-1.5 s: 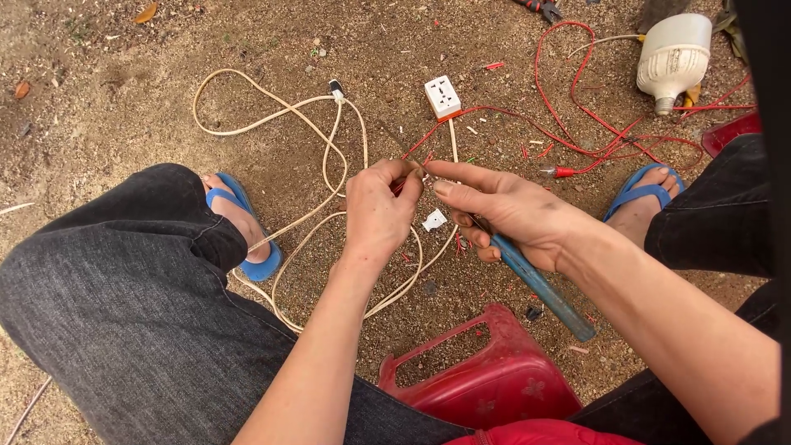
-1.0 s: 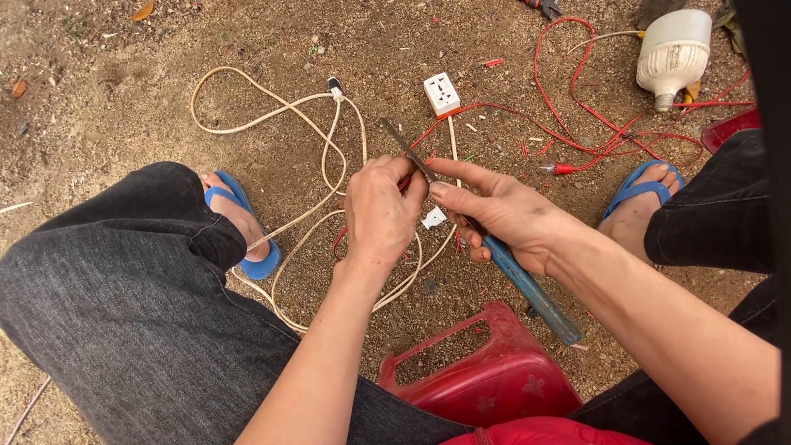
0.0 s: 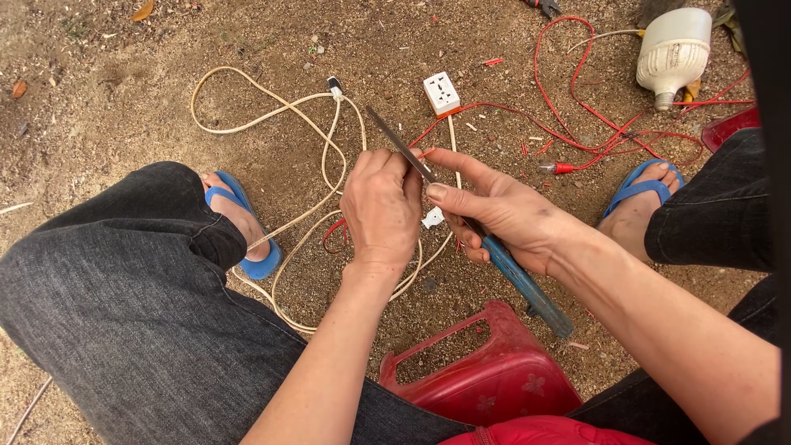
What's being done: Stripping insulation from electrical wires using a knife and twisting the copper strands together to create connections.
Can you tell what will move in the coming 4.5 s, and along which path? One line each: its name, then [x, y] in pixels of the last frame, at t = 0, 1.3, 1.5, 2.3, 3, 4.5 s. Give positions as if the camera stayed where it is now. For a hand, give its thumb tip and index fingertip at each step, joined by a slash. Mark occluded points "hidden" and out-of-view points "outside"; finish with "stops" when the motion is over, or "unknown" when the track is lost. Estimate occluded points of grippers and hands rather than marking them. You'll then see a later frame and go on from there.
knife with blue handle: [476, 227] [476, 234] [477, 235] [478, 238] [486, 237] [494, 237]
red electrical wire: [414, 161] [409, 165] [409, 165] [415, 182] [424, 183] [427, 179]
left hand: [413, 164]/[416, 164] [414, 172]/[423, 177] [416, 173]/[423, 179] [424, 185]/[430, 191] [426, 185]/[433, 195] [424, 182]/[435, 182]
right hand: [433, 186]/[432, 159] [437, 186]/[432, 164] [436, 186]/[431, 165] [438, 189]/[447, 168] [441, 187]/[446, 171] [449, 185]/[442, 175]

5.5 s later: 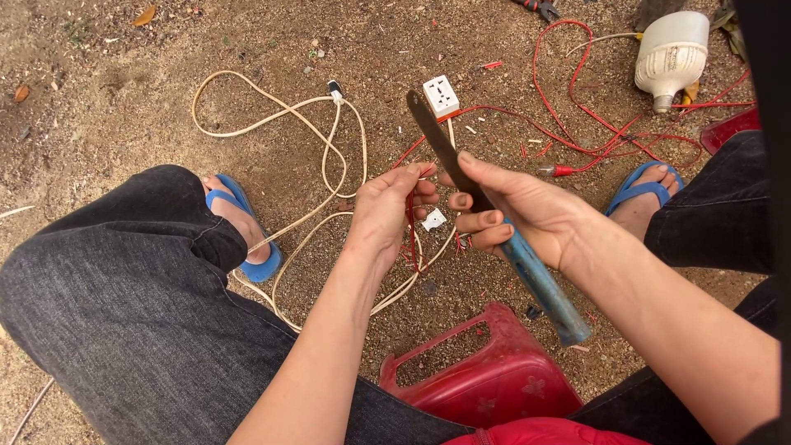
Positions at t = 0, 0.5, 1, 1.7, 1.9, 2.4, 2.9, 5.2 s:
red electrical wire: [414, 192] [421, 188] [431, 173] [424, 175] [427, 175] [425, 182] [424, 163] [420, 189]
left hand: [413, 167]/[429, 164] [422, 174]/[435, 172] [428, 178]/[442, 174] [415, 178]/[440, 177] [422, 183]/[445, 186] [425, 175]/[451, 191] [420, 167]/[442, 176] [410, 193]/[407, 192]
right hand: [463, 150]/[450, 176] [465, 156]/[452, 183] [464, 155]/[450, 181] [461, 154]/[447, 184] [464, 157]/[446, 185] [470, 151]/[455, 179] [485, 139]/[451, 160] unknown

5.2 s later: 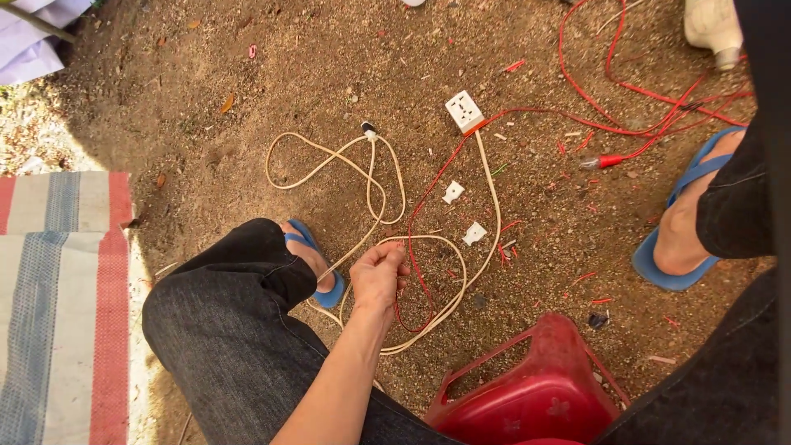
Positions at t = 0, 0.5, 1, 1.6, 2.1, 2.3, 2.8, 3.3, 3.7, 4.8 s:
red electrical wire: [410, 245] [409, 245] [399, 240] [400, 261] [401, 275] [402, 262] [404, 264] [405, 284] [412, 289] [398, 290]
left hand: [400, 251]/[400, 249] [403, 252]/[404, 250] [399, 252]/[400, 247] [399, 270]/[405, 258] [398, 272]/[399, 263] [396, 267]/[395, 258] [397, 268]/[390, 257] [415, 288]/[392, 262] [409, 302]/[397, 272] [387, 280]/[396, 280]

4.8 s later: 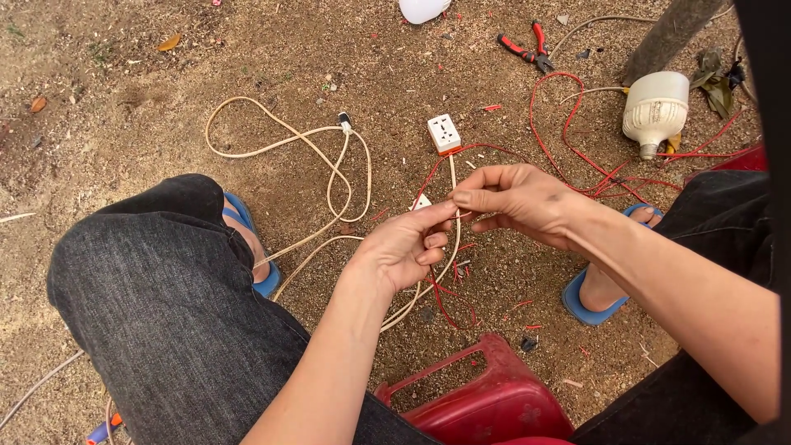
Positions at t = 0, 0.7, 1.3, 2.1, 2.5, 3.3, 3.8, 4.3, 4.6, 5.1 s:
red electrical wire: [455, 216] [445, 227] [439, 225] [461, 217] [461, 217] [463, 224] [448, 223] [458, 220] [447, 216] [421, 210]
left hand: [451, 203]/[451, 209] [452, 220]/[447, 218] [430, 210]/[429, 203] [459, 216]/[441, 193] [457, 219]/[441, 185] [449, 221]/[437, 183] [442, 215]/[421, 205] [450, 225]/[447, 216] [449, 223]/[452, 216] [429, 211]/[432, 209]
right hand: [458, 197]/[455, 198] [472, 185]/[476, 209] [459, 216]/[463, 230] [467, 202]/[464, 217] [466, 208]/[466, 223] [471, 206]/[466, 217] [456, 222]/[458, 229] [465, 217]/[466, 228] [466, 210]/[468, 221] [468, 193]/[469, 176]

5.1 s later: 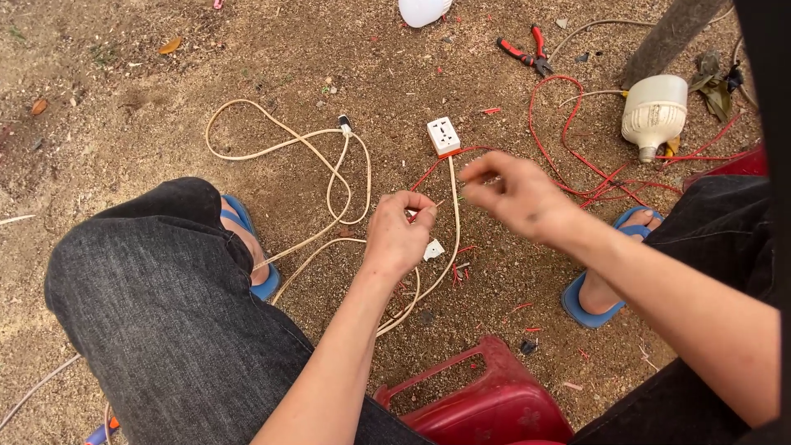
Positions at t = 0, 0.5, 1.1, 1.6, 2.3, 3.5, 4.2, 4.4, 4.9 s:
red electrical wire: [420, 214] [444, 213] [421, 200] [445, 212] [445, 208] [445, 197] [438, 195] [434, 192] [445, 188]
left hand: [429, 215]/[431, 214] [446, 223]/[449, 216] [430, 205]/[434, 200] [448, 225]/[450, 220] [443, 215]/[443, 211] [442, 202]/[441, 200] [440, 195]/[452, 192] [443, 191]/[452, 188] [437, 197]/[440, 189]
right hand: [468, 197]/[468, 180] [463, 212]/[464, 213] [489, 183]/[488, 193] [462, 210]/[460, 208] [459, 202]/[463, 207] [459, 198]/[461, 192] [469, 192]/[469, 201] [470, 190]/[461, 198] [462, 185]/[470, 185]

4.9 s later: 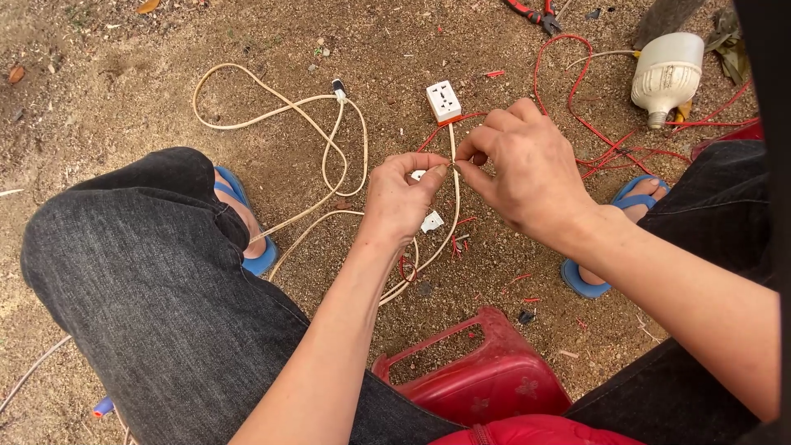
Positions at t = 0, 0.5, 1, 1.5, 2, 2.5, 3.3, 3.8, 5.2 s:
left hand: [437, 175]/[440, 167] [447, 172]/[446, 164] [447, 179]/[447, 169] [449, 182]/[451, 173] [453, 183]/[456, 175] [455, 186]/[454, 174] [452, 180]/[453, 171] [447, 160]/[449, 149] [449, 179]/[429, 149]
right hand: [464, 162]/[472, 162] [469, 161]/[479, 167] [465, 175]/[464, 176] [468, 174]/[470, 175] [464, 169]/[471, 178] [466, 169]/[473, 179] [459, 164]/[462, 176] [466, 140]/[460, 150] [464, 179]/[468, 185]

